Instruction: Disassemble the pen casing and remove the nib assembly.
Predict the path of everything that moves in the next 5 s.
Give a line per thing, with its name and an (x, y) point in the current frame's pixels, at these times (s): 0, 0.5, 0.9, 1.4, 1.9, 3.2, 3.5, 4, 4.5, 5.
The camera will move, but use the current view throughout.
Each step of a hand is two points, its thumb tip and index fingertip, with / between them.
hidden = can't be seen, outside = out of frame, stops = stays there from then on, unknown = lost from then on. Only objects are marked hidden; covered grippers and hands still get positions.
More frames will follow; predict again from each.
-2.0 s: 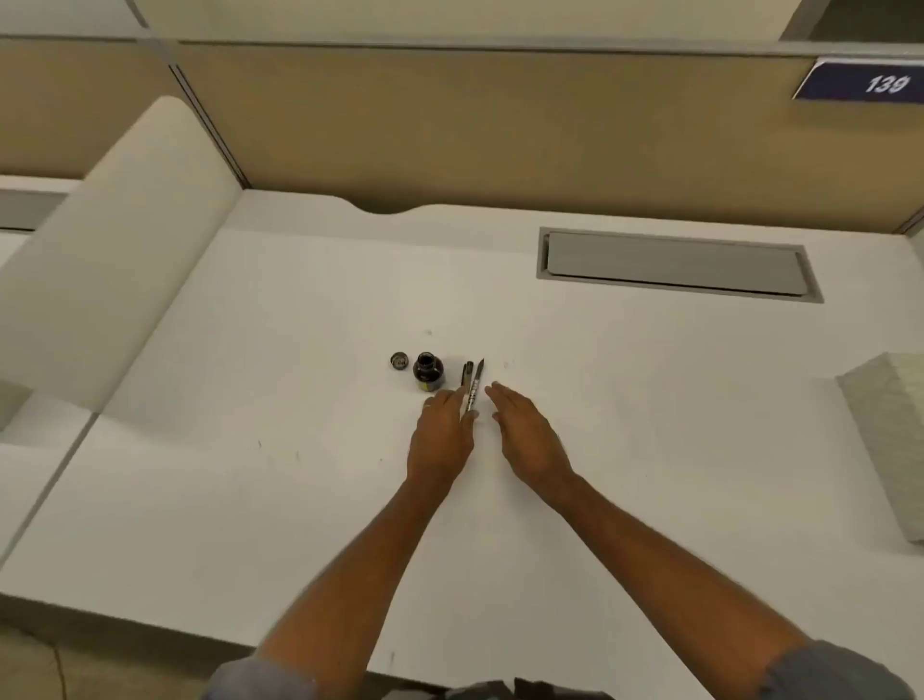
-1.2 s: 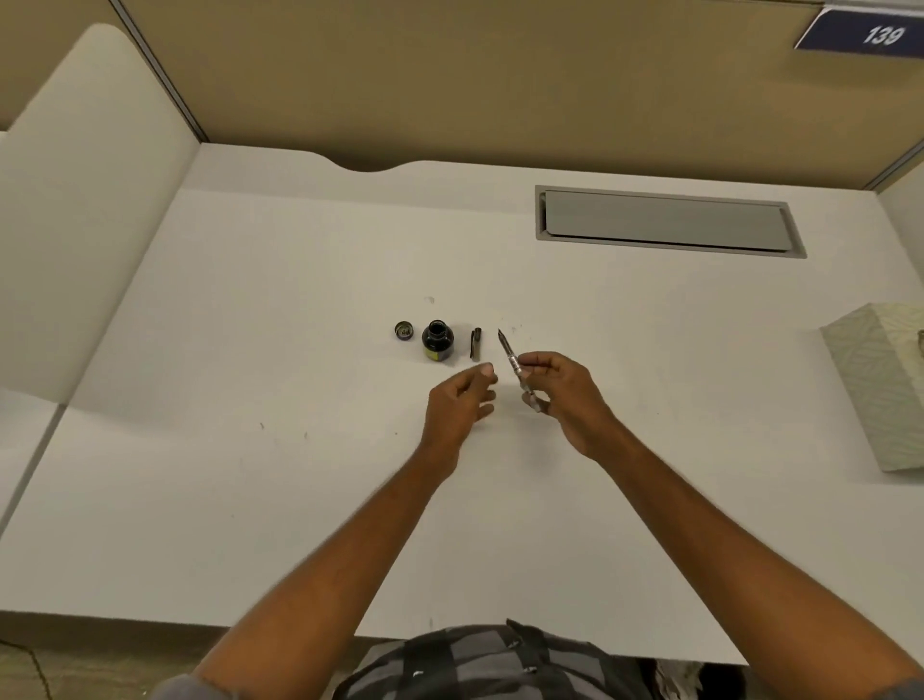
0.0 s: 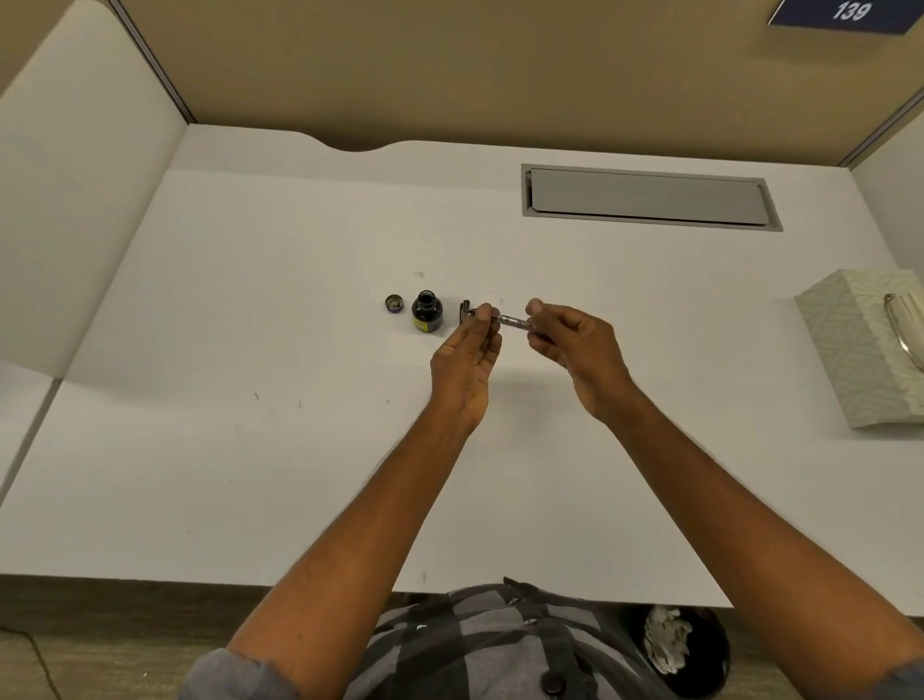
black nib assembly with red-tipped converter: (488, 318) (489, 324) (491, 323) (497, 318) (477, 316) (468, 322) (472, 324) (469, 327) (459, 332) (448, 328)
silver pen barrel: (520, 323) (527, 326) (532, 327) (546, 322) (524, 317) (516, 326) (523, 327) (528, 334) (515, 334) (491, 315)
left hand: (489, 317)/(493, 311) (490, 330)/(485, 320) (491, 327)/(487, 315) (500, 324)/(494, 311) (477, 320)/(471, 307) (474, 326)/(467, 316) (476, 328)/(469, 319) (462, 328)/(456, 320) (437, 336)/(432, 330) (428, 332)/(426, 329)
right hand: (534, 307)/(527, 314) (555, 306)/(543, 317) (552, 315)/(544, 327) (543, 321)/(529, 346) (551, 305)/(540, 307) (541, 320)/(535, 318) (543, 318)/(537, 312) (546, 345)/(542, 328) (522, 352)/(522, 346) (486, 332)/(503, 330)

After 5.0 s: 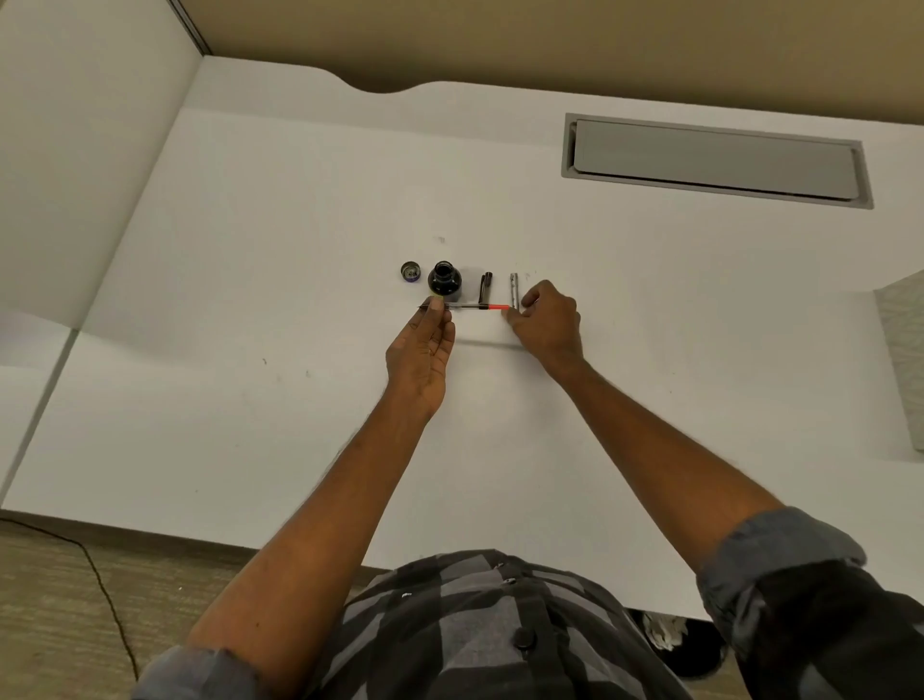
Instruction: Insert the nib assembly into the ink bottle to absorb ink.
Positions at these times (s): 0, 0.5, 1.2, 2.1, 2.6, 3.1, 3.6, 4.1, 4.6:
black nib assembly with red-tipped converter: (463, 306) (469, 313) (449, 258) (432, 263) stops
left hand: (441, 310)/(439, 306) (449, 313)/(449, 312) (462, 274)/(442, 257) (448, 270)/(440, 264) (448, 274)/(438, 266) (454, 277)/(437, 261) (448, 261)/(440, 254) stops
right hand: (507, 310)/(526, 308) (510, 315)/(511, 314) (468, 237)/(476, 239) (438, 242)/(456, 247) (441, 246)/(450, 245) (443, 241)/(450, 241) stops

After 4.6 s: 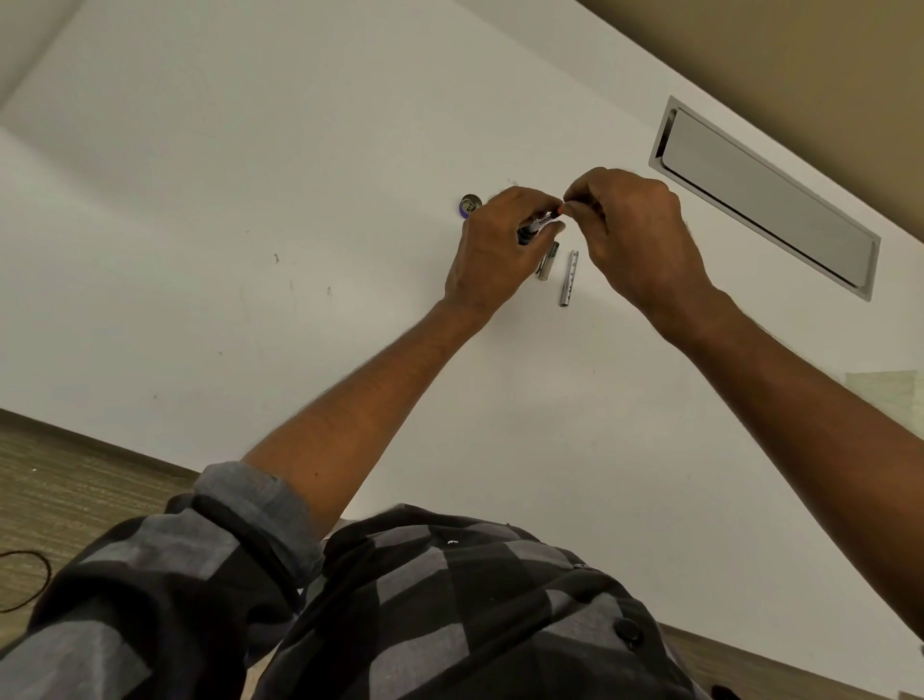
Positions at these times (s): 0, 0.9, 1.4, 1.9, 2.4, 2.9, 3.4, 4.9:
left hand: (551, 226)/(547, 212) (545, 224)/(550, 202) (545, 228)/(545, 202) (543, 230)/(540, 207) (540, 233)/(533, 217) stops
right hand: (573, 199)/(574, 205) (570, 194)/(580, 204) (578, 191)/(590, 201) (576, 187)/(589, 200) (559, 199)/(578, 200) (556, 206)/(562, 202) (561, 200)/(564, 202) (543, 211)/(549, 198)

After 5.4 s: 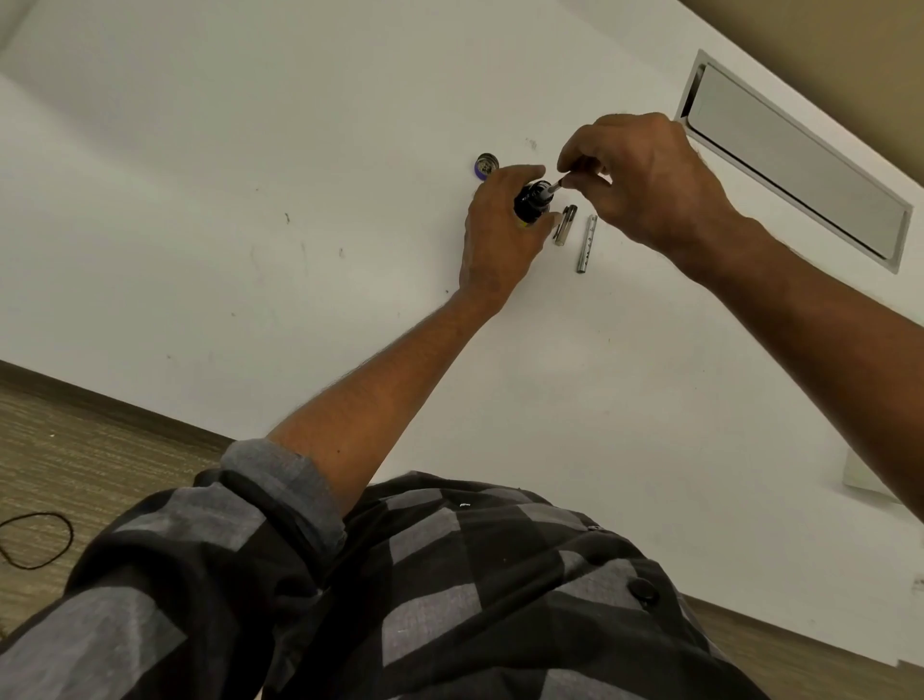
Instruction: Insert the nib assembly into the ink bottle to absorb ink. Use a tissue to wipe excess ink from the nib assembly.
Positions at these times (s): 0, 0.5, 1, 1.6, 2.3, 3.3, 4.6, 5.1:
black nib assembly with red-tipped converter: (553, 189) (560, 181) (564, 173) (564, 173) (566, 176) (568, 174) (595, 198) (614, 223)
left hand: (553, 219)/(532, 180) (560, 197)/(538, 167) (553, 187)/(548, 172) (551, 187)/(537, 131) (559, 186)/(536, 123) (561, 185)/(539, 123) (547, 249)/(535, 241) (577, 248)/(586, 264)
right hand: (573, 174)/(566, 167) (573, 162)/(589, 162) (594, 152)/(587, 147) (582, 129)/(611, 154) (578, 135)/(626, 165) (583, 135)/(627, 151) (645, 180)/(656, 196) (665, 219)/(658, 240)

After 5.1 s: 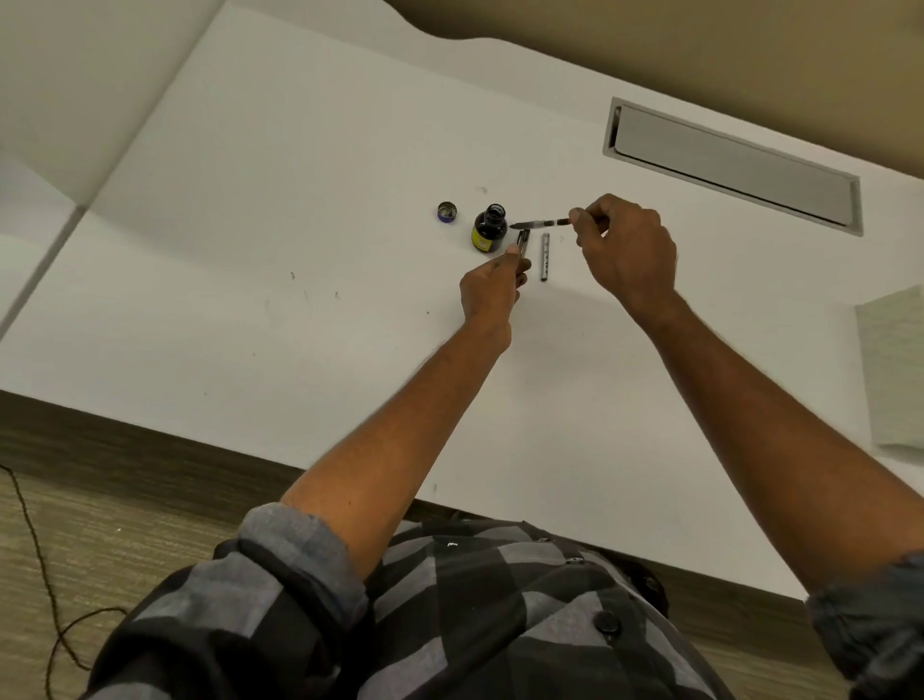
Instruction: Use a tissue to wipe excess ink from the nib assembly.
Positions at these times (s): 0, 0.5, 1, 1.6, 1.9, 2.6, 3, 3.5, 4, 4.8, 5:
black nib assembly with red-tipped converter: (543, 224) (551, 238) (632, 263) (691, 318) (769, 317) (857, 314) (830, 308) (875, 321) (837, 335) (650, 258) (647, 275)
white tissue: hidden hidden outside outside outside outside outside outside (879, 344) (714, 320) (689, 306)
left hand: (521, 251)/(531, 262) (556, 238)/(568, 245) (637, 278)/(626, 270) (691, 331)/(684, 309) (776, 328)/(782, 323) (867, 321)/(861, 316) (840, 317)/(836, 311) (884, 327)/(888, 324) (830, 337)/(836, 332) (662, 266)/(664, 260) (656, 276)/(655, 268)
right hand: (579, 210)/(585, 231) (592, 264)/(570, 280) (658, 276)/(640, 280) (725, 330)/(718, 322) (797, 336)/(783, 324) outside outside outside (874, 343)/(876, 325) (728, 316)/(735, 299) (712, 302)/(709, 285)

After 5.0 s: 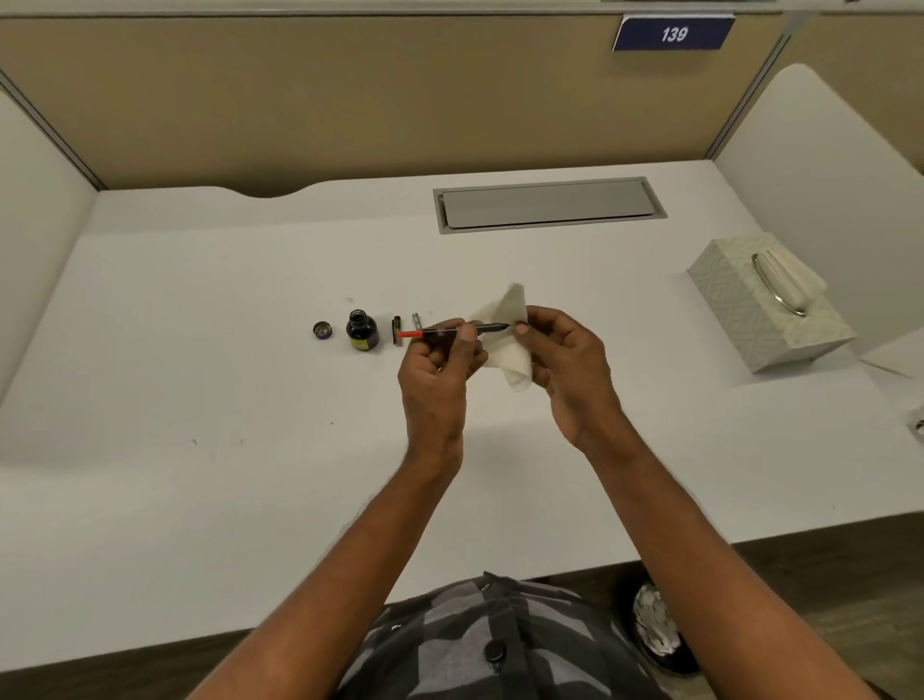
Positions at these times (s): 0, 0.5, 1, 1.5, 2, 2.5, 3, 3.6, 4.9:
black nib assembly with red-tipped converter: (456, 331) (435, 323) (443, 324) (464, 323) (480, 316) (531, 302) (548, 310) (518, 301) (523, 295)
white tissue: (507, 338) (484, 351) (491, 346) (514, 348) (532, 344) (579, 335) (602, 331) (583, 321) (549, 339)
left hand: (463, 329)/(460, 323) (450, 329)/(452, 315) (458, 330)/(456, 316) (480, 331)/(478, 316) (497, 324)/(496, 315) (545, 311)/(545, 303) (568, 309)/(568, 309) (530, 296)/(543, 300) (536, 294)/(541, 296)
right hand: (520, 329)/(513, 316) (489, 325)/(501, 304) (497, 326)/(513, 305) (520, 326)/(534, 310) (538, 322)/(557, 300) (590, 308)/(596, 287) (609, 304)/(616, 288) (593, 300)/(584, 290) (562, 332)/(573, 305)

